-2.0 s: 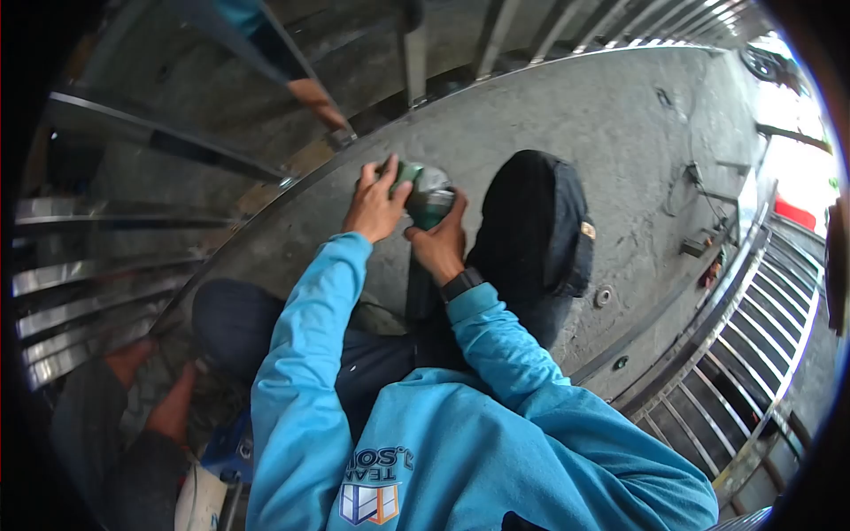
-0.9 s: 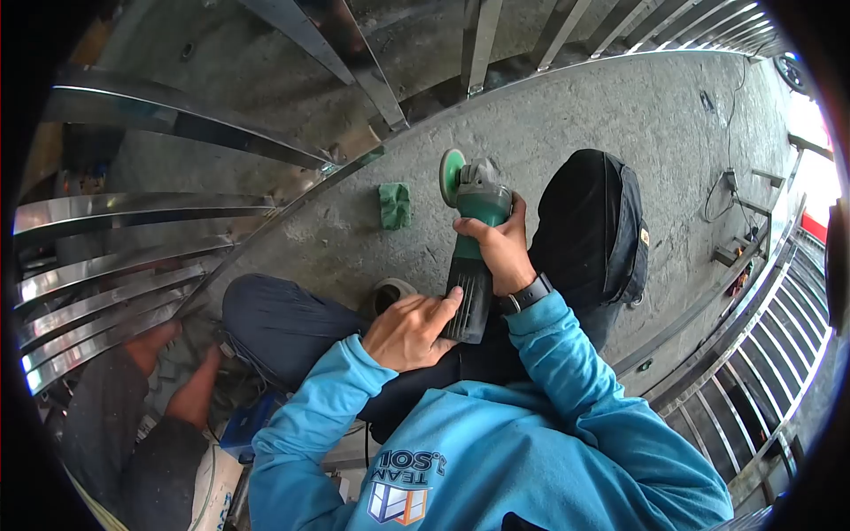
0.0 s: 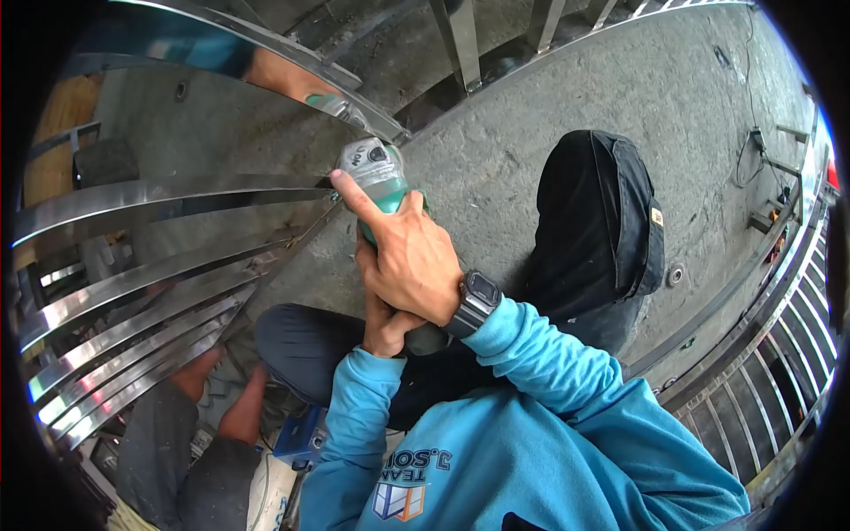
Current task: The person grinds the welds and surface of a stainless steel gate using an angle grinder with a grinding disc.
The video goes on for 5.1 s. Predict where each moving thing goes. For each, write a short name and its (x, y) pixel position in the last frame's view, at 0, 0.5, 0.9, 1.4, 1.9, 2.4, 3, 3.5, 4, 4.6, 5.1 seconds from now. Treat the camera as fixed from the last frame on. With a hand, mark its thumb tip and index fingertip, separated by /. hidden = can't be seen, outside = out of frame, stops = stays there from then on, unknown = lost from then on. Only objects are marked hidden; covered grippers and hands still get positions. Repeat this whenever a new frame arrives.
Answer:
green angle grinder: (390, 215) (388, 211) (388, 209) (402, 237) (386, 204) (402, 215) (408, 224) (385, 203) (390, 194) (390, 189) (404, 193)
left hand: (427, 314)/(386, 240) (417, 309)/(388, 248) (418, 309)/(392, 246) (441, 338)/(397, 267) (434, 312)/(383, 241) (452, 321)/(390, 249) (513, 327)/(398, 255) (472, 257)/(395, 222) (475, 238)/(419, 212) (482, 235)/(421, 209) (488, 232)/(430, 212)
right hand: (372, 247)/(344, 174) (371, 237)/(341, 171) (371, 240)/(344, 172) (391, 271)/(361, 198) (374, 236)/(346, 169) (390, 251)/(358, 179) (402, 280)/(345, 204) (380, 247)/(328, 191) (384, 227)/(348, 190) (386, 221)/(345, 190) (398, 235)/(352, 192)

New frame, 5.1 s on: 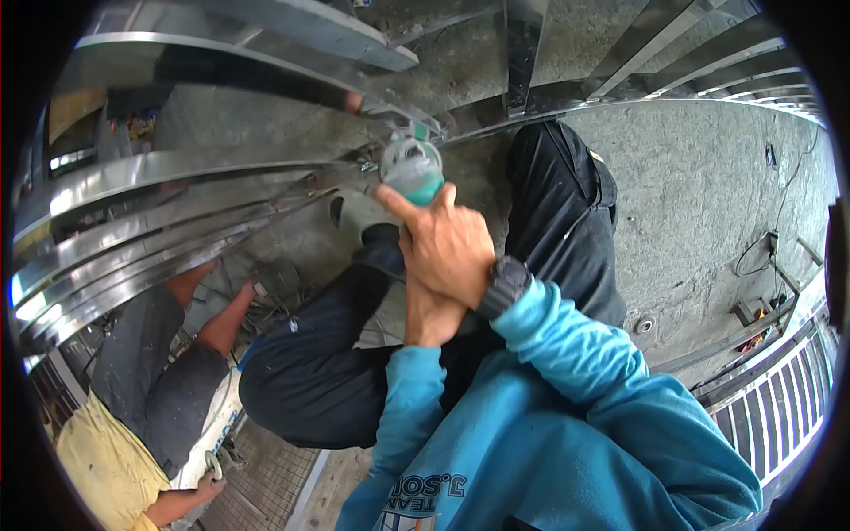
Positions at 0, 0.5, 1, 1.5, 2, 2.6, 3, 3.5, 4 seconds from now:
green angle grinder: (425, 199) (414, 217) (413, 191) (435, 204) (416, 217) (459, 210) (426, 212) (471, 198) (433, 203)
left hand: (480, 253)/(441, 219) (485, 278)/(440, 232) (480, 254)/(434, 205) (494, 276)/(446, 225) (490, 285)/(436, 230) (511, 290)/(451, 231) (496, 279)/(424, 233) (527, 279)/(454, 213) (500, 273)/(422, 225)
right hand: (410, 230)/(383, 186) (406, 241)/(376, 200) (408, 217)/(377, 176) (422, 232)/(396, 188) (407, 241)/(376, 200) (443, 243)/(417, 192) (417, 242)/(386, 200) (455, 234)/(431, 182) (425, 240)/(395, 195)

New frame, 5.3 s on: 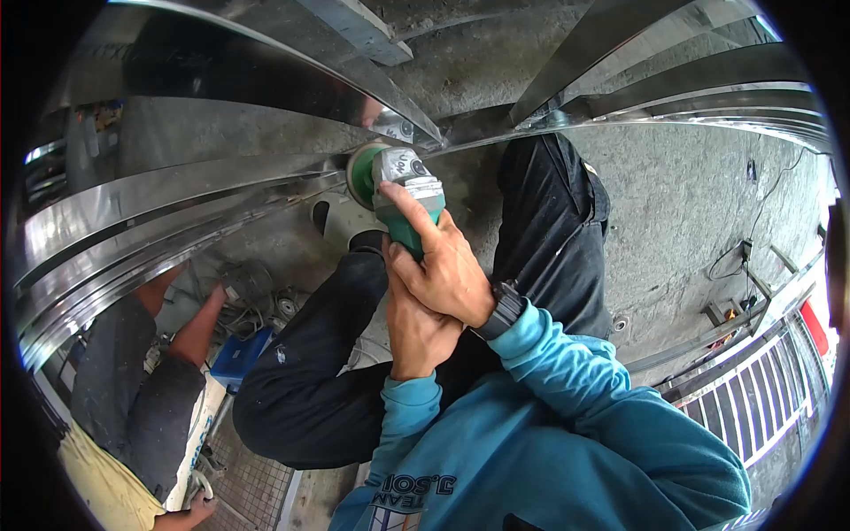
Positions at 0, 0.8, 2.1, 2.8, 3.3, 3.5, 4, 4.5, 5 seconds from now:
green angle grinder: (418, 226) (497, 277) (562, 316) (510, 263) (504, 262) (504, 261) (511, 256) (502, 302) (488, 286)
green polishing compound block: (413, 200) (413, 200) (413, 200) (449, 194) (466, 202) (469, 205) (417, 183) (412, 207) (412, 207)
left hand: (467, 293)/(407, 235) (495, 372)/(485, 307) (496, 367)/(516, 356) (452, 175)/(455, 176) (481, 207)/(468, 170) (490, 215)/(476, 176) (433, 189)/(416, 170) (476, 375)/(487, 316) (468, 362)/(470, 316)
right hand: (400, 251)/(393, 184) (498, 278)/(513, 229) (581, 279)/(573, 264) (489, 258)/(543, 228) (487, 252)/(543, 224) (487, 252)/(544, 224) (494, 243)/(551, 219) (522, 253)/(506, 245) (474, 262)/(515, 228)

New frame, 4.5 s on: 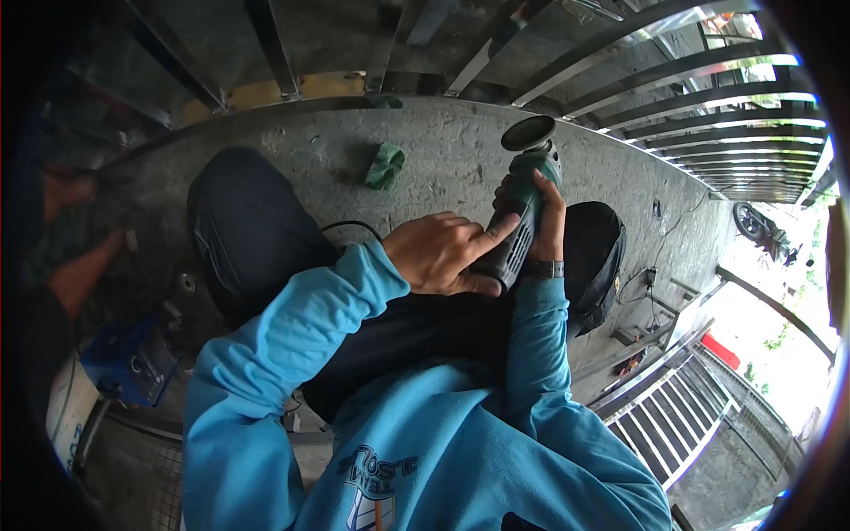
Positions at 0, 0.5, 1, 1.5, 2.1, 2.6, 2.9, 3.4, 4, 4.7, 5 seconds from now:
green angle grinder: (519, 212) (493, 210) (444, 140) (430, 123) (428, 124) (432, 127) (457, 178) (436, 131) (449, 155) (435, 118) (432, 115)
left hand: (495, 294)/(514, 215) (461, 306)/(470, 245) (478, 226)/(431, 138) (454, 204)/(430, 127) (455, 204)/(433, 135) (461, 209)/(438, 142) (484, 277)/(461, 193) (472, 201)/(440, 131) (474, 237)/(452, 177) (453, 192)/(439, 140) (448, 188)/(430, 137)
right hand: (533, 174)/(512, 174) (484, 182)/(513, 169) (422, 130)/(473, 83) (413, 111)/(464, 67) (412, 113)/(461, 67) (416, 117)/(461, 69) (440, 174)/(487, 126) (420, 115)/(466, 68) (433, 143)/(474, 96) (418, 106)/(458, 62) (415, 106)/(451, 61)

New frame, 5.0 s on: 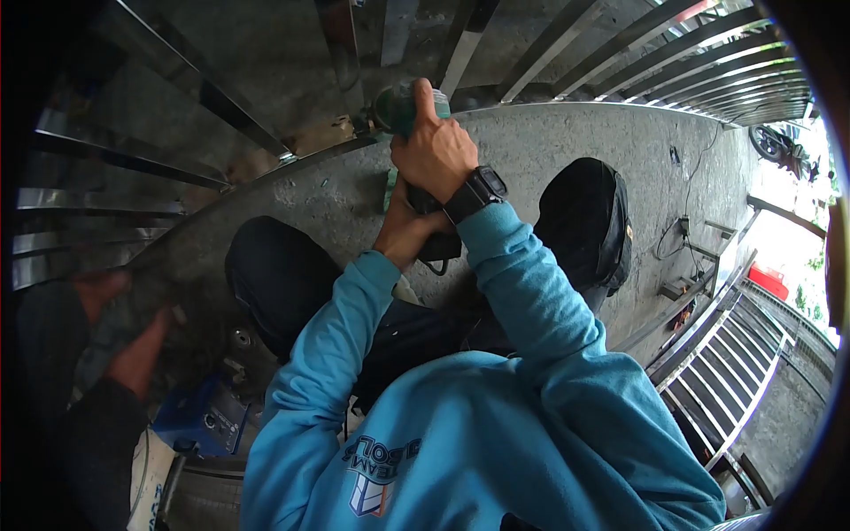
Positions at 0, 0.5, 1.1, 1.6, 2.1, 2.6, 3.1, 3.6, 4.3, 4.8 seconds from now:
green angle grinder: (422, 146) (451, 185) (430, 147) (469, 235) (467, 243) (459, 185) (444, 154) (502, 196) (506, 124) (509, 135)
left hand: (455, 216)/(428, 164) (494, 274)/(464, 209) (479, 225)/(437, 169) (506, 321)/(487, 270) (499, 343)/(492, 279) (513, 290)/(497, 235) (493, 255)/(441, 176) (533, 294)/(494, 211) (545, 206)/(503, 143) (549, 223)/(507, 153)
right hand: (404, 141)/(424, 85) (435, 191)/(459, 128) (411, 149)/(433, 92) (462, 244)/(483, 197) (464, 247)/(480, 197) (453, 201)/(469, 137) (432, 160)/(457, 102) (493, 203)/(520, 151) (488, 123)/(519, 76) (494, 136)/(523, 89)

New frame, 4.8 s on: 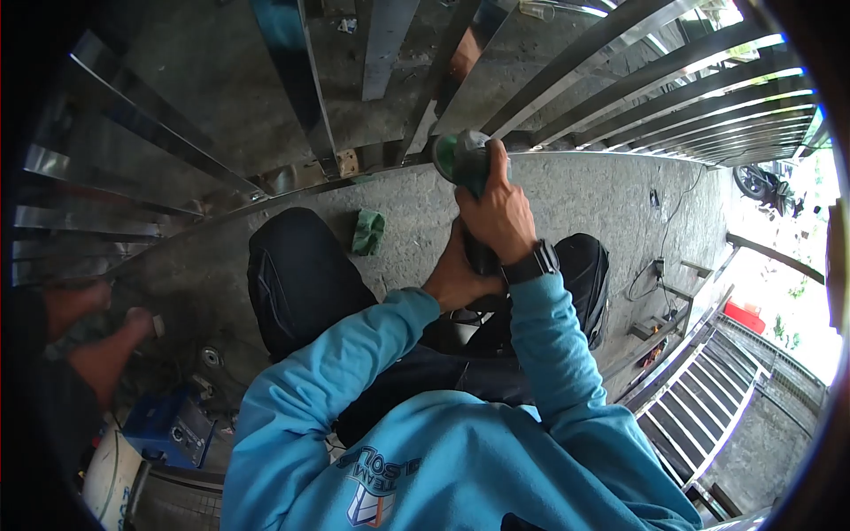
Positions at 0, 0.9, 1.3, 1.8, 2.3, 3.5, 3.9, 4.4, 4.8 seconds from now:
green angle grinder: (479, 192) (520, 264) (506, 274) (495, 271) (491, 272) (504, 238) (500, 237) (521, 264) (512, 278)
left hand: (510, 286)/(477, 209) (516, 352)/(502, 257) (488, 356)/(505, 304) (469, 349)/(497, 301) (464, 347)/(482, 307) (524, 342)/(493, 263) (519, 326)/(481, 250) (511, 355)/(494, 265) (489, 352)/(501, 291)
right hand: (463, 193)/(499, 143) (511, 243)/(545, 219) (500, 254)/(519, 238) (489, 252)/(507, 236) (485, 254)/(510, 238) (494, 248)/(525, 185) (506, 214)/(482, 189) (518, 238)/(536, 210) (511, 252)/(520, 239)

